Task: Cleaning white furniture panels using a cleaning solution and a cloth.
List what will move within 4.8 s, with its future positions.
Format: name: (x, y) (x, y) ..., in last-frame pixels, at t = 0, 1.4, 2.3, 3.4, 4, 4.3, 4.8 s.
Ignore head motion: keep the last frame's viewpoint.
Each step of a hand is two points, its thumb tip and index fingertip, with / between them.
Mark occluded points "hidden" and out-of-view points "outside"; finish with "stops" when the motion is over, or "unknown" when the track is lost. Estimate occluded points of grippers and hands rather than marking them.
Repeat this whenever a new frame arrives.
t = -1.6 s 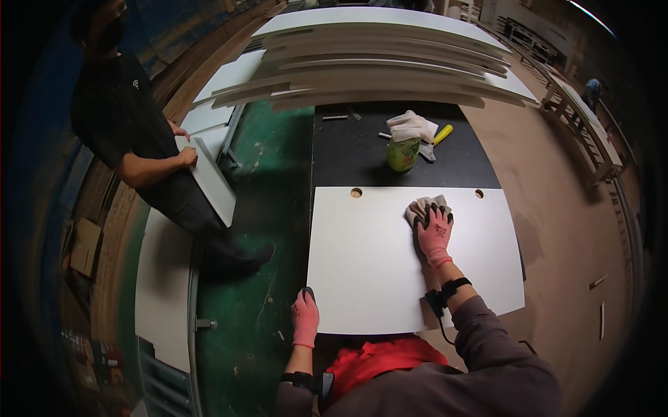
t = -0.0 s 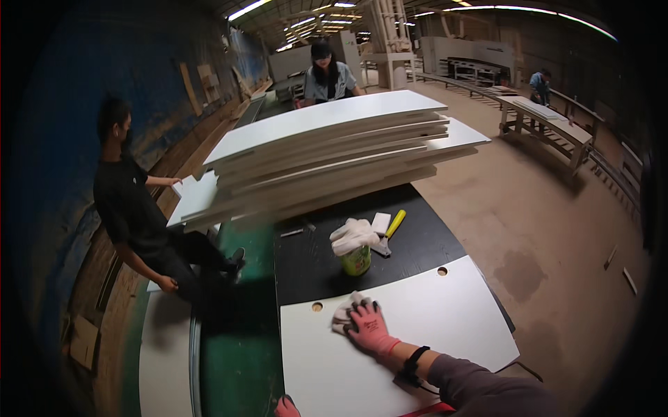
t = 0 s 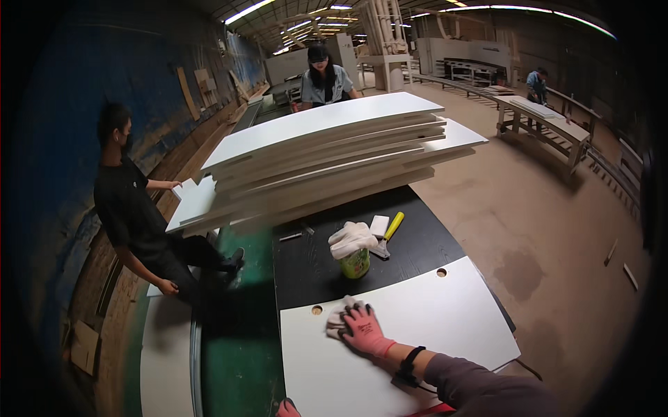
beige cloth rag: (342, 318) (495, 318) (418, 221) (399, 221) stops
white stained cloth: (352, 240) (352, 240) (352, 240) (350, 245) (394, 370) (491, 331) (502, 348)
green plastic bottle with yellow cap: (355, 263) (355, 263) (355, 263) (351, 261) (338, 268) (372, 309) (410, 330)
left hand: (291, 398)/(287, 396) (266, 383)/(256, 379) (339, 319)/(325, 309) (363, 257)/(348, 247) (330, 272)/(321, 256) (362, 311)/(359, 288) (406, 336)/(410, 312)
right hand: (344, 334)/(346, 316) (489, 331)/(499, 316) (419, 225)/(427, 212) (360, 253)/(351, 235) (387, 381)/(378, 368) (476, 339)/(492, 325) (487, 363)/(506, 351)

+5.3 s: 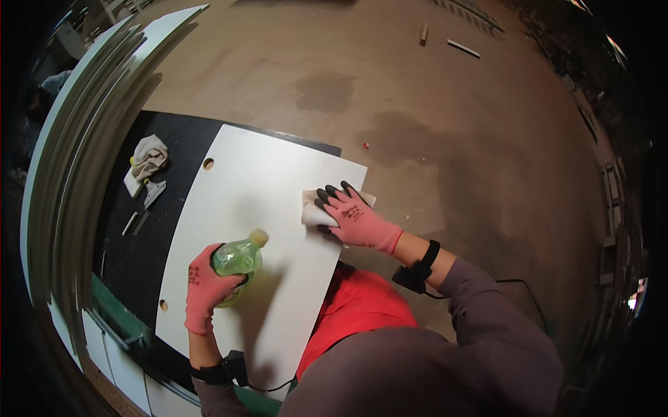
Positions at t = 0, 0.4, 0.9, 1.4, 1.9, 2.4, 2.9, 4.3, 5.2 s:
white stained cloth: (329, 207) (305, 193) (276, 232) (248, 319) (330, 229) (332, 226) (358, 167) (265, 157) (222, 175)
green plastic bottle with yellow cap: (232, 267) (229, 288) (215, 330) (158, 325) (131, 261) (131, 256) (131, 250) stops
left hand: (240, 275)/(227, 250) (236, 294)/(223, 277) (226, 338)/(209, 323) (172, 337)/(146, 325) (130, 267)/(121, 270) (128, 261)/(121, 263) (143, 286)/(131, 286) (168, 292)/(166, 293) (287, 400)/(288, 393)
right hand: (330, 226)/(325, 198) (306, 215)/(298, 191) (281, 250)/(269, 228) (263, 338)/(240, 328) (337, 254)/(328, 228) (338, 250)/(332, 221) (356, 190)/(364, 166) (265, 178)/(258, 150) (228, 192)/(218, 171)

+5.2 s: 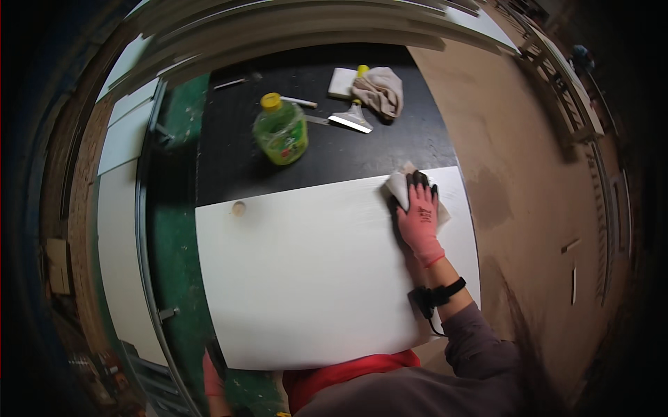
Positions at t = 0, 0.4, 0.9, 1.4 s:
white stained cloth: (412, 193) (248, 202) (243, 335) (417, 191)
left hand: (213, 346)/(219, 340) (232, 349)/(235, 340) (264, 359)/(260, 347) (246, 347)/(237, 334)
right hand: (398, 207)/(412, 184) (241, 220)/(244, 194) (254, 361)/(235, 344) (399, 194)/(415, 176)

